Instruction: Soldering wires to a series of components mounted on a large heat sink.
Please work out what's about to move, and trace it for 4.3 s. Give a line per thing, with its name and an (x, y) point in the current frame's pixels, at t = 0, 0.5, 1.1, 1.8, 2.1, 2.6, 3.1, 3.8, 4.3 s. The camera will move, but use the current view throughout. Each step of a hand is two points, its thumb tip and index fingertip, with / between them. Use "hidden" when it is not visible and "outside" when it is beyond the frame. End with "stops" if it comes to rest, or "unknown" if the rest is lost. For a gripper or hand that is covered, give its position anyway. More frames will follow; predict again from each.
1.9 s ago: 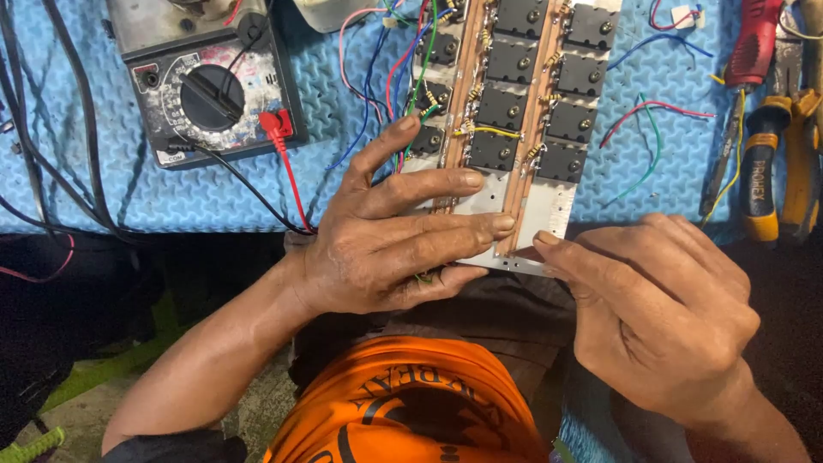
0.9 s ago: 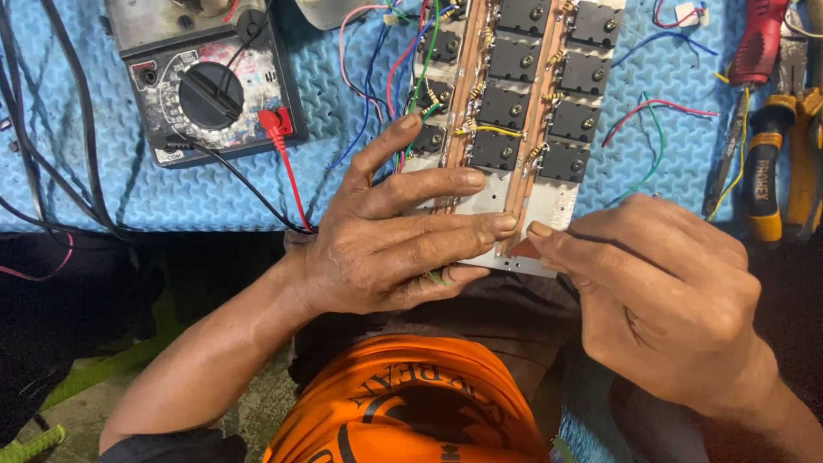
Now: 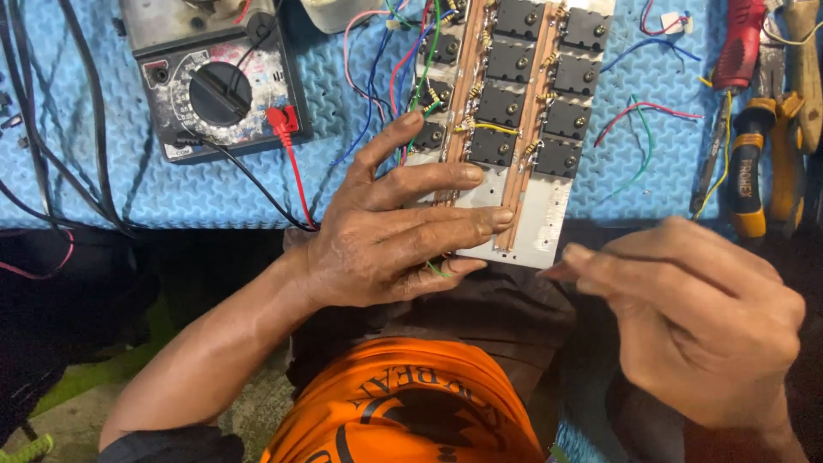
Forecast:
snap-off utility knife blade: (556, 273) (531, 245) (521, 243) (532, 246) (518, 243) (513, 243) (511, 240) (526, 284) (518, 242)
right hand: (590, 249)/(575, 259) (567, 230)/(549, 238) (559, 225)/(537, 234) (552, 234)/(549, 240) (545, 226)/(536, 241) (546, 227)/(533, 240) (546, 228)/(533, 242) (562, 262)/(533, 273) (554, 224)/(540, 237)

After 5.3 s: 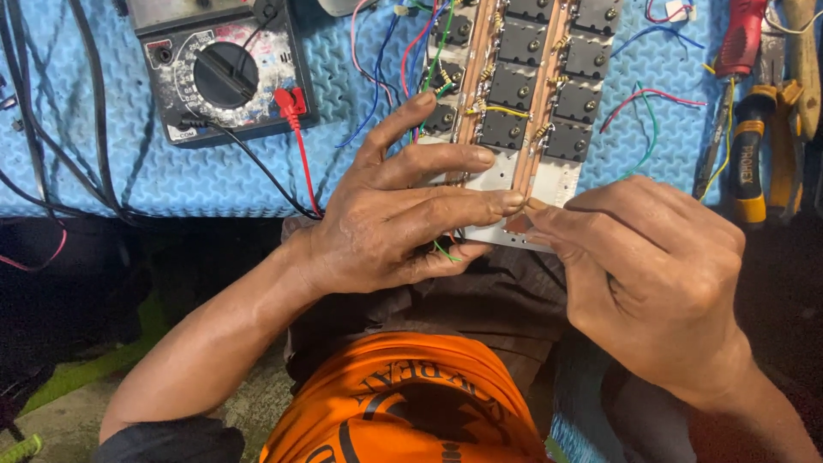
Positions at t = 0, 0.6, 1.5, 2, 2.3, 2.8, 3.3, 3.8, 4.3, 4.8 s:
snap-off utility knife blade: (519, 224) (521, 224) (491, 322) (541, 223) (525, 226) (525, 224) (525, 224) (521, 222) (514, 309) (537, 228)
right hand: (554, 207)/(543, 223) (556, 216)/(539, 222) (526, 310)/(512, 334) (570, 212)/(563, 217) (557, 210)/(546, 223) (571, 207)/(546, 221) (558, 211)/(549, 220) (556, 217)/(541, 221) (538, 294)/(524, 286) (573, 210)/(553, 224)

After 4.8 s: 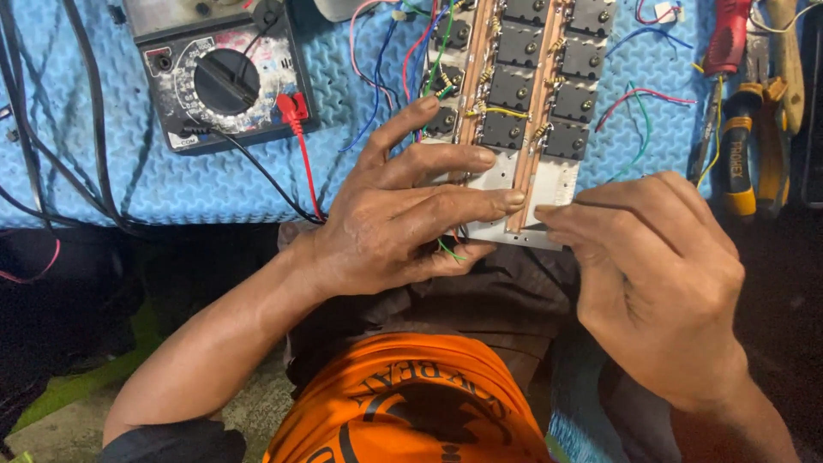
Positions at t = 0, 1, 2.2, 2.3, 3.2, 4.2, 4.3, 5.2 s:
snap-off utility knife blade: (538, 226) (516, 220) (521, 226) (521, 229) (533, 234) (545, 239) (552, 231) (521, 221)
right hand: (572, 207)/(553, 221) (570, 194)/(528, 216) (542, 225)/(538, 227) (546, 231)/(539, 229) (549, 233)/(552, 227) (548, 236)/(559, 229) (562, 219)/(581, 216) (537, 211)/(543, 222)

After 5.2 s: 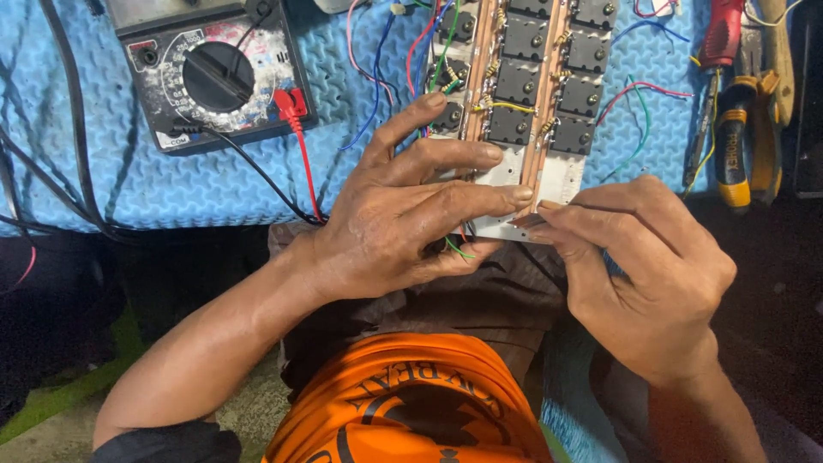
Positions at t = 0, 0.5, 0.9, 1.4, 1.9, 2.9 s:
snap-off utility knife blade: (530, 220) (529, 221) (525, 218) (522, 218) (526, 219) (646, 236)
right hand: (546, 210)/(553, 221) (551, 208)/(550, 220) (558, 197)/(540, 218) (561, 194)/(543, 219) (561, 197)/(550, 216) (648, 211)/(676, 227)

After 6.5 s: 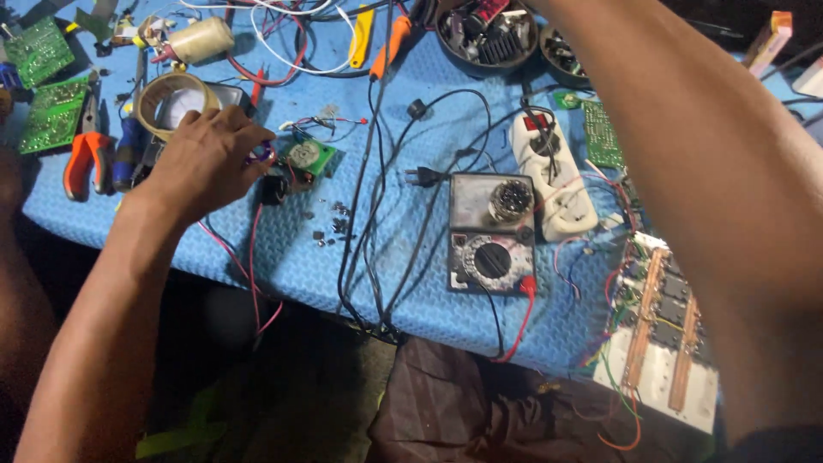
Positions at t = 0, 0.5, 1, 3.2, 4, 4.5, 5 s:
red spool of solder wire: (261, 153) (210, 141) (341, 338) (671, 449) stops
left hand: (270, 162)/(268, 136) (235, 153)/(211, 120) (328, 349)/(354, 285) (688, 410)/(683, 418) stops

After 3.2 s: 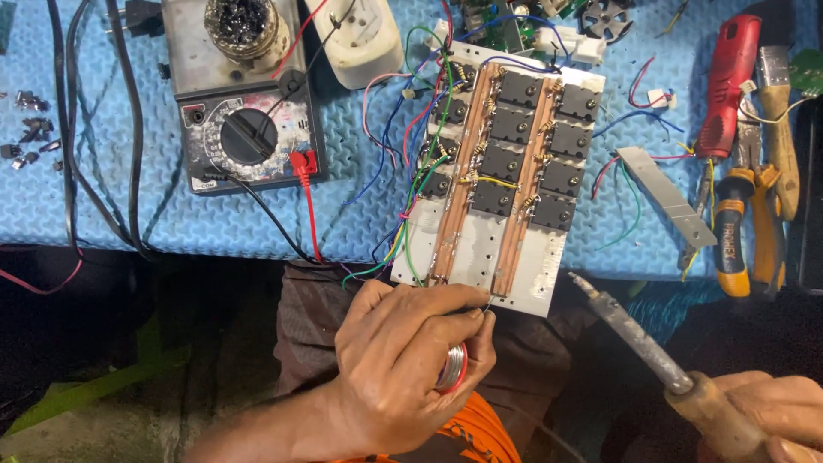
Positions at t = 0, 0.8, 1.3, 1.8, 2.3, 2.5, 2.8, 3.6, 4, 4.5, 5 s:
red spool of solder wire: (451, 368) (452, 368) (452, 366) (451, 365) (452, 365) (451, 363) (452, 360) (454, 359) (454, 357) (456, 356) (435, 379)
wooden-handled soldering iron: (688, 390) (660, 384) (629, 373) (619, 372) (617, 371) (619, 372) (628, 369) (619, 370) stops
left hand: (487, 308)/(475, 323) (484, 309)/(470, 325) (483, 308)/(471, 325) (482, 307)/(469, 325) (482, 307)/(470, 325) (481, 306)/(468, 326) (482, 307)/(470, 321) (482, 305)/(471, 320) (481, 304)/(470, 319) (481, 303)/(471, 318) (477, 329)/(463, 329)
right hand: (725, 427)/(705, 421) (697, 429)/(674, 425) (704, 428)/(668, 387) (677, 451)/(674, 386) (666, 443)/(675, 385) (674, 445)/(672, 384) (685, 379)/(640, 413) (679, 437)/(673, 369) (701, 444)/(672, 372) (670, 441)/(671, 376) (663, 460)/(672, 388)

